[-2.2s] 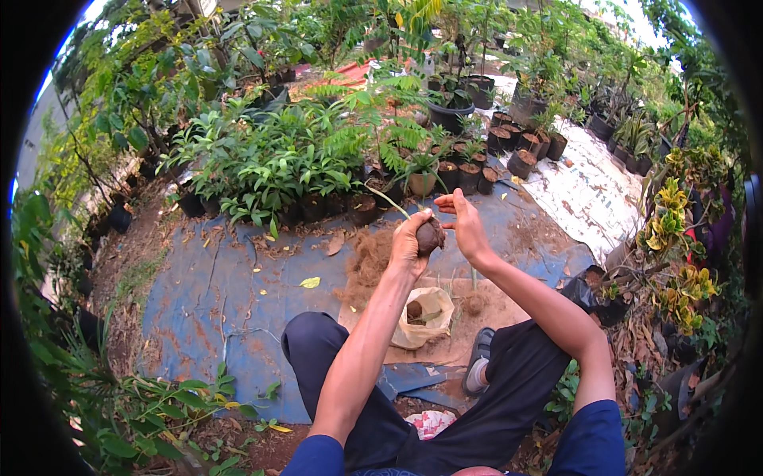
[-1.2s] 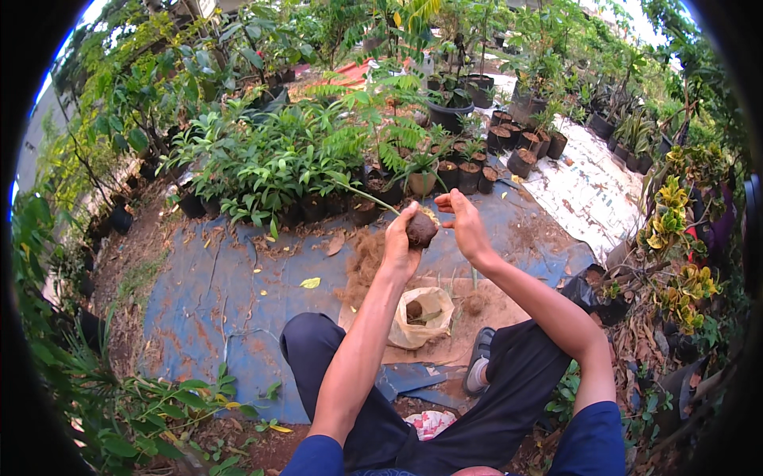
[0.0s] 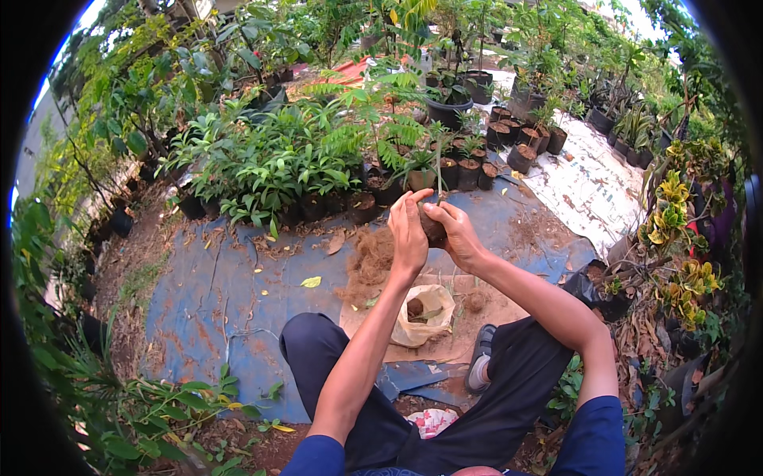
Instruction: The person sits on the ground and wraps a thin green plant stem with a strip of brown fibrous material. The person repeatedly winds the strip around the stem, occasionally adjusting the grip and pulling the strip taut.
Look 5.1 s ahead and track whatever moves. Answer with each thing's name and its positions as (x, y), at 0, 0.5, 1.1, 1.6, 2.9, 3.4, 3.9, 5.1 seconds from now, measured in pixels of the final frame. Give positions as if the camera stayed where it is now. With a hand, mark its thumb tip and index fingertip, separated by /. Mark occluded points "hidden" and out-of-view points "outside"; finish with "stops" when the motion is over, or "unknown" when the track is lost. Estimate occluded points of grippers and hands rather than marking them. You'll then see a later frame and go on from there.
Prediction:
left hand: (412, 202)/(424, 191) (404, 201)/(430, 189) (389, 198)/(422, 183) (438, 202)/(431, 200) (420, 204)/(427, 201) (418, 200)/(434, 193) (410, 201)/(430, 194) (390, 199)/(412, 187)
right hand: (429, 204)/(420, 210) (428, 207)/(422, 208) (435, 202)/(415, 200) (457, 185)/(429, 187) (454, 183)/(436, 187) (451, 186)/(438, 187) (455, 182)/(443, 186) (434, 205)/(424, 210)

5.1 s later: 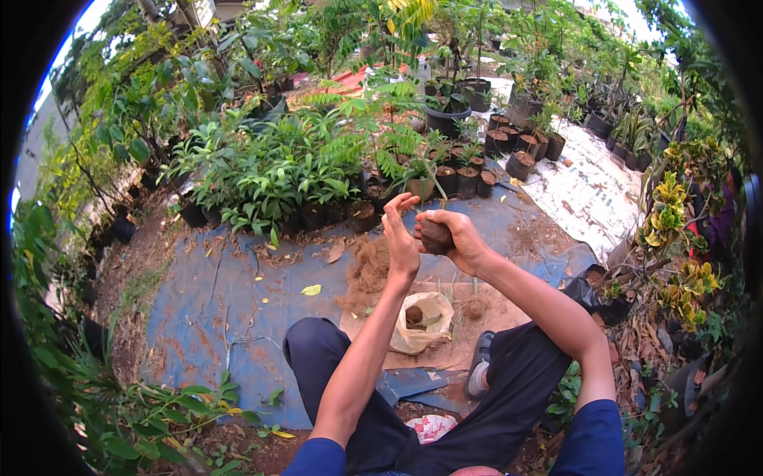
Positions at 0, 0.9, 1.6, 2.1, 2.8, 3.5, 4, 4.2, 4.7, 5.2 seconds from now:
brown soil ball with green plant stem: (435, 234) (443, 218) (446, 213) (449, 215) (434, 220) (416, 235) (417, 231) (424, 235) (432, 222) (441, 206)
left hand: (386, 208)/(408, 196) (381, 204)/(413, 200) (385, 204)/(417, 203) (372, 204)/(405, 207) (428, 203)/(436, 199) (412, 213)/(415, 214) (405, 206)/(418, 207) (420, 212)/(423, 208) (393, 199)/(417, 196) (410, 200)/(415, 198)
right hand: (429, 213)/(420, 218) (444, 196)/(430, 201) (452, 180)/(432, 196) (452, 183)/(435, 199) (443, 193)/(432, 195) (464, 179)/(442, 194) (466, 178)/(444, 191) (466, 179)/(444, 192) (424, 210)/(423, 213) (428, 208)/(442, 194)

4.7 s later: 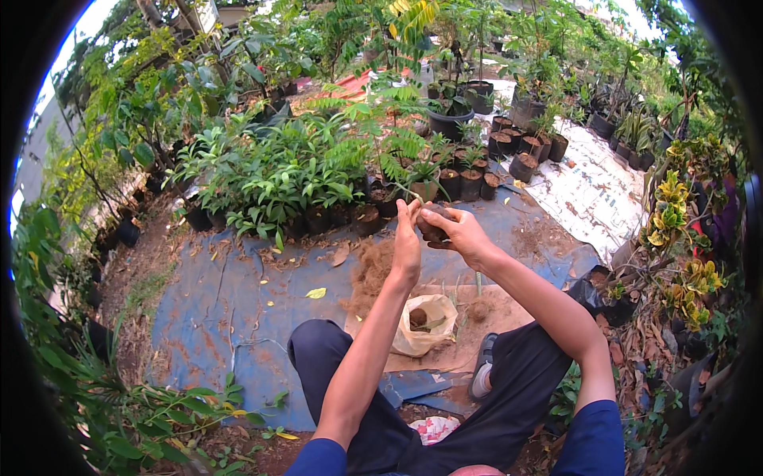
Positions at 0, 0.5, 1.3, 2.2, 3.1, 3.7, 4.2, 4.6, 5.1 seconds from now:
brown soil ball with green plant stem: (434, 225) (443, 208) (454, 208) (449, 216) (450, 219) (447, 216) (457, 221) (447, 218) (425, 233)
left hand: (396, 202)/(420, 199) (412, 203)/(418, 201) (404, 199)/(421, 211) (408, 200)/(423, 214) (397, 199)/(413, 214) (390, 198)/(406, 212) (395, 199)/(411, 213) (462, 222)/(445, 197) (414, 207)/(430, 213)
right hand: (426, 212)/(425, 216) (430, 211)/(444, 196) (442, 203)/(443, 190) (452, 193)/(441, 201) (443, 199)/(440, 202) (441, 193)/(435, 202) (458, 178)/(446, 204) (462, 177)/(438, 203) (473, 175)/(449, 198)

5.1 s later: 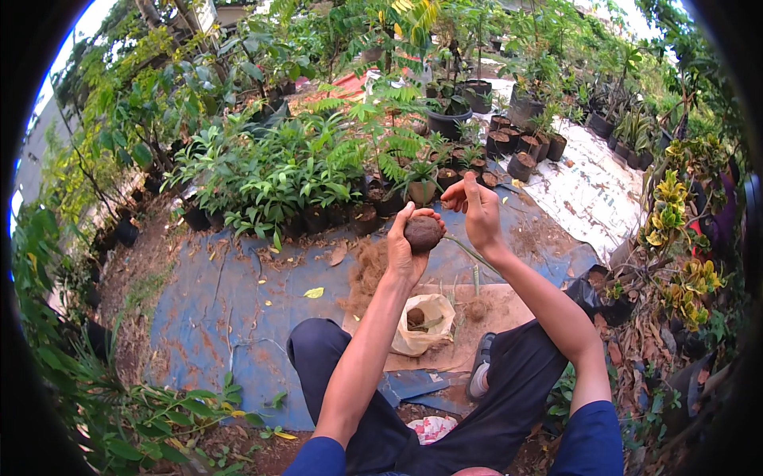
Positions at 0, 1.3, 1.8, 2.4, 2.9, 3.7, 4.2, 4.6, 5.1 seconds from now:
brown soil ball with green plant stem: (422, 233) (416, 243) (426, 222) (434, 220) (439, 221) (408, 231) (415, 221) (407, 238) (425, 218)
left hand: (410, 207)/(427, 212) (410, 219)/(414, 219) (398, 206)/(406, 193) (388, 202)/(404, 200) (394, 199)/(404, 200) (395, 203)/(405, 209) (389, 201)/(412, 198) (390, 209)/(409, 217) (400, 204)/(423, 204)
right hand: (470, 174)/(446, 197) (434, 205)/(440, 212) (429, 204)/(411, 217) (434, 195)/(425, 206) (430, 201)/(429, 207) (443, 187)/(433, 207) (451, 183)/(437, 197) (447, 188)/(436, 199) (447, 188)/(438, 196)

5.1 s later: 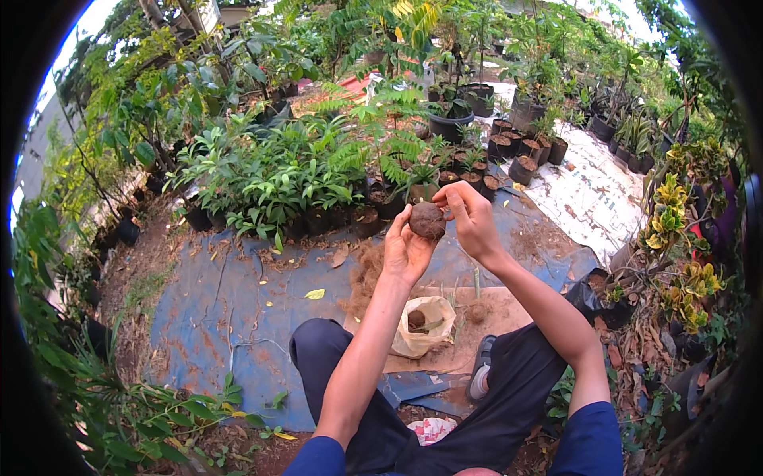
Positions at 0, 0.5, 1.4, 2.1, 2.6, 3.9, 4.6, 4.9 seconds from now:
brown soil ball with green plant stem: (427, 220) (412, 237) (457, 218) (459, 214) (462, 217) (452, 221) (425, 227) (428, 226)
left hand: (402, 206)/(425, 207) (399, 216)/(414, 217) (392, 207)/(414, 209) (399, 210)/(419, 212) (401, 211)/(419, 213) (405, 212)/(420, 216) (425, 206)/(434, 213) (433, 209)/(430, 214)
right hand: (448, 191)/(440, 198) (446, 194)/(439, 202) (458, 192)/(447, 198) (468, 180)/(453, 195) (464, 181)/(458, 197) (449, 190)/(443, 193) (468, 176)/(449, 194) (462, 180)/(443, 199)

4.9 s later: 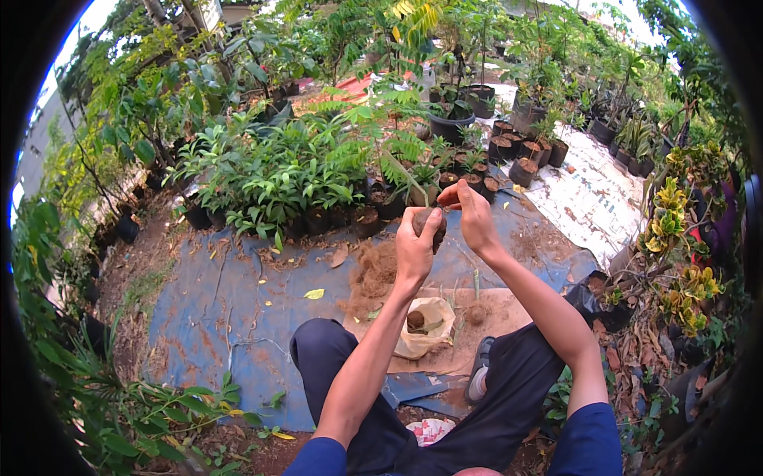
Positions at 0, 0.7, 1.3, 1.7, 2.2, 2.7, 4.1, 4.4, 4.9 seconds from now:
left hand: (435, 210)/(431, 215) (426, 206)/(427, 214) (400, 202)/(414, 199) (432, 209)/(424, 194) (406, 204)/(416, 194) (413, 208)/(418, 192) (448, 210)/(431, 197) (432, 206)/(441, 211) (407, 206)/(424, 212)
right hand: (464, 181)/(444, 200) (442, 195)/(427, 212) (451, 193)/(423, 203) (448, 201)/(429, 201) (439, 203)/(429, 196) (443, 198)/(433, 198) (457, 187)/(436, 193) (439, 198)/(439, 213) (462, 179)/(445, 201)

